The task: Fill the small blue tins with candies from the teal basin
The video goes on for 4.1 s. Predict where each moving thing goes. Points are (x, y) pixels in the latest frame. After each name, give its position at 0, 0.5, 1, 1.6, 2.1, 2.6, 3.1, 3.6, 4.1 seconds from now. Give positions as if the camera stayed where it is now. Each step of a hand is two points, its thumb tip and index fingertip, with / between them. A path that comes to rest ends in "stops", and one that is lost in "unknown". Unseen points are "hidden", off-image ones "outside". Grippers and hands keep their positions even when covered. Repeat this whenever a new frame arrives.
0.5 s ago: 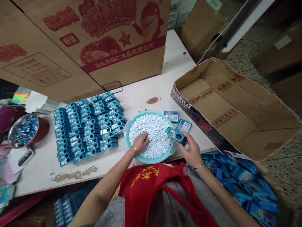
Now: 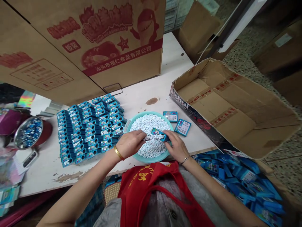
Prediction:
metal scoop: (150, 137) (142, 132) (148, 138) (153, 136) (137, 135) (151, 136) (153, 136) (144, 138) (145, 140)
small blue tin: (159, 134) (163, 132) (175, 131) (158, 134) (167, 131) (175, 133) (159, 135) (168, 134) (167, 134)
left hand: (145, 141)/(146, 140) (135, 138)/(136, 137) (149, 141)/(151, 138) (146, 139)/(146, 138) (133, 139)/(134, 139) (148, 141)/(148, 138) (146, 140)/(146, 139) (138, 141)/(139, 140) (142, 145)/(143, 142)
right hand: (166, 141)/(161, 132) (169, 138)/(165, 129) (176, 137)/(179, 129) (165, 140)/(160, 131) (172, 137)/(170, 128) (176, 138)/(178, 131) (165, 141)/(160, 132) (170, 140)/(169, 131) (169, 140)/(167, 131)

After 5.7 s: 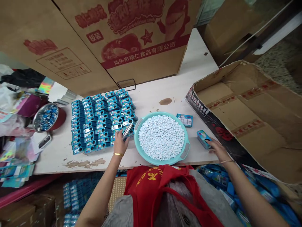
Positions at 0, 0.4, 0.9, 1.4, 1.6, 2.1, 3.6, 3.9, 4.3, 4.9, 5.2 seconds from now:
metal scoop: (127, 131) (152, 146) (159, 139) (164, 140) (168, 139) (154, 132) (168, 137) (152, 137) (162, 139) (170, 139) (171, 139)
small blue tin: (204, 139) (211, 144) (194, 141) (176, 137) (172, 139) (175, 138) (174, 138) (184, 137) (191, 139) (174, 138) (174, 138)
left hand: (128, 138)/(125, 131) (149, 150)/(152, 148) (158, 143)/(159, 138) (159, 143)/(162, 140) (159, 141)/(164, 137) (146, 137)/(149, 135) (158, 140)/(158, 140) (147, 139)/(149, 139) (162, 141)/(164, 137) (163, 142)/(165, 139) (162, 141)/(162, 142)
right hand: (207, 141)/(204, 137) (217, 145)/(208, 142) (193, 145)/(196, 139) (181, 142)/(180, 135) (179, 144)/(176, 136) (182, 144)/(179, 135) (181, 144)/(178, 136) (188, 143)/(189, 135) (190, 144)/(195, 137) (181, 145)/(179, 136) (180, 144)/(178, 136)

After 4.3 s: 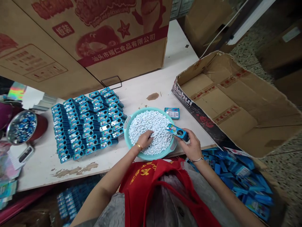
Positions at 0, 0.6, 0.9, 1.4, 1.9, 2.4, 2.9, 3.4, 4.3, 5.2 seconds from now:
metal scoop: (152, 135) (157, 135) (157, 135) (149, 130) (152, 136) (160, 137) (146, 138) (135, 134) (116, 139) (149, 135)
small blue tin: (178, 132) (163, 134) (163, 134) (178, 131) (175, 133) (162, 136) (159, 136) (138, 137) hidden hidden
small blue tin: (172, 113) (172, 113) (172, 113) (172, 113) (172, 113) (172, 113) (172, 113) (172, 113) (182, 116) (163, 135)
left hand: (152, 138)/(154, 133) (150, 139)/(152, 136) (148, 139)/(149, 140) (148, 134)/(150, 131) (147, 140)/(149, 136) (151, 142)/(154, 140) (142, 144)/(141, 142) (134, 145)/(132, 139) (118, 144)/(114, 141) (150, 138)/(152, 133)
right hand: (177, 137)/(181, 130) (169, 139)/(166, 131) (168, 138)/(165, 131) (178, 136)/(181, 129) (177, 138)/(177, 130) (167, 140)/(164, 132) (164, 139)/(161, 132) (167, 120)/(168, 110) (175, 123)/(187, 109) (163, 131)/(163, 128)

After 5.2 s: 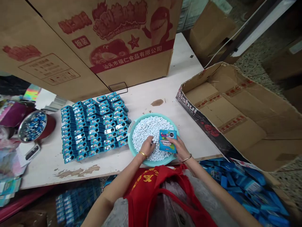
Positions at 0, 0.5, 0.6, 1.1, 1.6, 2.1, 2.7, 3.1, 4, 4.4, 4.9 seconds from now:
metal scoop: (153, 141) (153, 142) (156, 141) (159, 139) (154, 138) (154, 141) (148, 131) (154, 137) (162, 140) (143, 144) (157, 140)
small blue tin: (168, 141) (169, 139) (166, 140) (164, 139) (179, 136) (170, 138) (168, 138) (177, 137) (165, 139) (173, 137) (178, 136)
left hand: (154, 143)/(156, 138) (150, 146)/(153, 140) (150, 145)/(154, 140) (149, 142)/(157, 136) (153, 142)/(155, 139) (150, 145)/(151, 141) (141, 135)/(142, 134) (151, 142)/(154, 139) (155, 144)/(155, 145) (140, 146)/(141, 145) (153, 145)/(154, 141)
right hand: (168, 137)/(167, 134) (172, 145)/(169, 136) (170, 145)/(166, 137) (170, 145)/(164, 136) (178, 141)/(180, 134) (174, 144)/(171, 135) (173, 144)/(169, 135) (176, 142)/(178, 134) (171, 146)/(165, 136) (175, 143)/(174, 134) (177, 142)/(180, 133)

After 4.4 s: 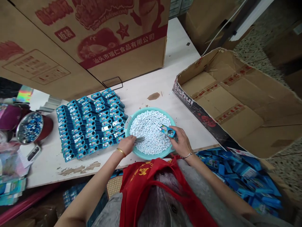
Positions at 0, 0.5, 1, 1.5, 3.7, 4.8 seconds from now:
metal scoop: (139, 139) (153, 134) (156, 136) (156, 135) (146, 134) (145, 141)
small blue tin: (168, 131) (173, 130) (160, 135) (158, 144) hidden hidden
small blue tin: hidden hidden hidden hidden (217, 175) (197, 170)
small blue tin: hidden hidden hidden hidden (214, 162) (188, 138)
left hand: (136, 142)/(138, 141) (149, 140)/(150, 136) (148, 140)/(151, 135) (152, 150)/(151, 136) (150, 140)/(143, 134) (141, 146)/(144, 142)
right hand: (170, 136)/(168, 128) (172, 135)/(174, 127) (167, 140)/(160, 131) (159, 146)/(157, 137) (224, 167)/(221, 166) (202, 156)/(192, 149)

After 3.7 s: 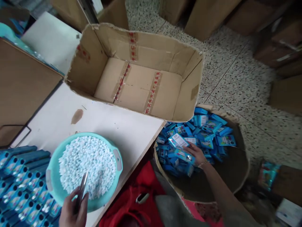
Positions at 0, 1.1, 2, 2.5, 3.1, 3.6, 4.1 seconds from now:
metal scoop: (82, 188) (95, 189) (92, 183) (57, 224) (56, 201) (90, 174) (62, 209)
small blue tin: (184, 156) outside (107, 184) (93, 191) (94, 185) (101, 184) (90, 188)
small blue tin: (178, 142) (126, 159) stops
left hand: (89, 195)/(81, 189) (92, 202)/(95, 191) (94, 188)/(93, 182) outside/(54, 226) (45, 222)/(52, 212) (93, 178)/(94, 169) outside/(60, 217)
right hand: (184, 144)/(183, 143) (118, 209)/(119, 190) (101, 209)/(104, 165) (102, 193)/(83, 182) (100, 187)/(86, 175) (105, 189)/(94, 171) (96, 191)/(81, 177)

